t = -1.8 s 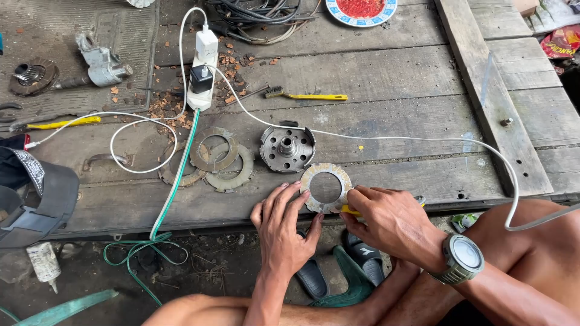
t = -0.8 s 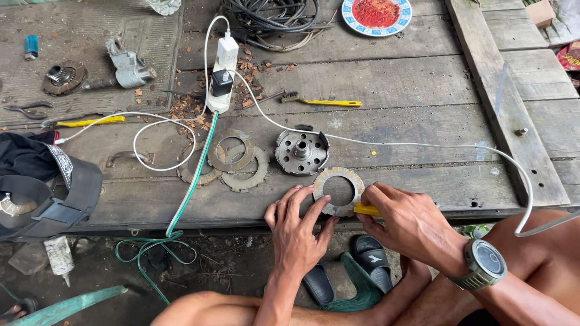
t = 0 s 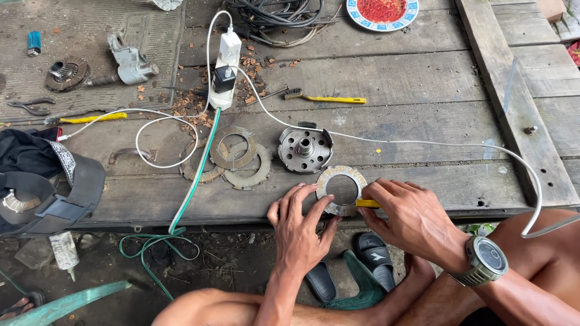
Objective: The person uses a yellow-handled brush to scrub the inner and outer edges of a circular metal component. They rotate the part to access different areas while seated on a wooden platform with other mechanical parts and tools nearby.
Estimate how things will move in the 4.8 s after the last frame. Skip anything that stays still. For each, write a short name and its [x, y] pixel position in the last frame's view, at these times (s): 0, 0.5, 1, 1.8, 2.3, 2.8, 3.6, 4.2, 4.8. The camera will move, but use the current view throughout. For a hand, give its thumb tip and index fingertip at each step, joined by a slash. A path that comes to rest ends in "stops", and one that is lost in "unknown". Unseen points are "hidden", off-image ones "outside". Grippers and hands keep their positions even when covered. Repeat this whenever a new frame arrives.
yellow utility knife: [387, 205] [386, 203] [389, 198] [394, 206] [393, 210] [394, 211] [403, 201] [407, 207] [408, 206]
left hand: [337, 217]/[331, 198] [338, 217]/[332, 200] [342, 217]/[327, 189] [342, 216]/[322, 189] [341, 215]/[323, 191] [343, 215]/[322, 190] [347, 218]/[324, 193] stops
right hand: [362, 207]/[369, 202] [363, 206]/[368, 197] [361, 203]/[372, 192] [362, 205]/[379, 203] [361, 208]/[378, 209] [364, 209]/[371, 210] [369, 199]/[382, 195] [360, 206]/[376, 203] [360, 204]/[377, 202]

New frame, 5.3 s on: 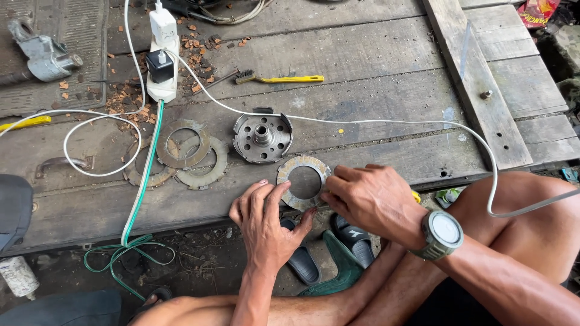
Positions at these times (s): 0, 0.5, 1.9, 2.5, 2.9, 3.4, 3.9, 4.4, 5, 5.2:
right hand: [321, 195]/[340, 192] [328, 183]/[347, 183] [328, 185]/[347, 183] [328, 194]/[338, 195] [329, 193]/[339, 193] [327, 193]/[339, 197] [332, 187]/[342, 188] [327, 197]/[339, 199] [330, 194]/[341, 196] [333, 192]/[343, 194]

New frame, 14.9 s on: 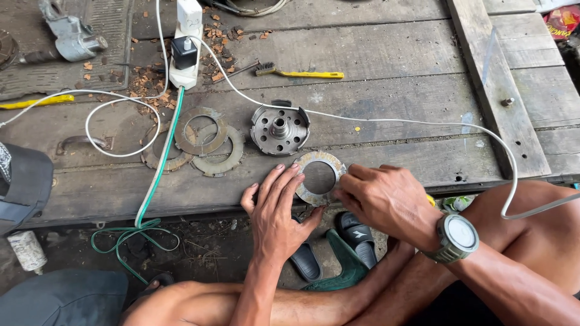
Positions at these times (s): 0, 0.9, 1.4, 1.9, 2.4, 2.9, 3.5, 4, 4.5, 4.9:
right hand: [341, 193]/[351, 197] [341, 196]/[351, 196] [346, 184]/[358, 187] [342, 192]/[353, 195] [348, 189]/[357, 190] [350, 185]/[360, 188] [348, 187]/[360, 189] [348, 185]/[360, 187] [346, 188]/[354, 189] [342, 195]/[351, 199]

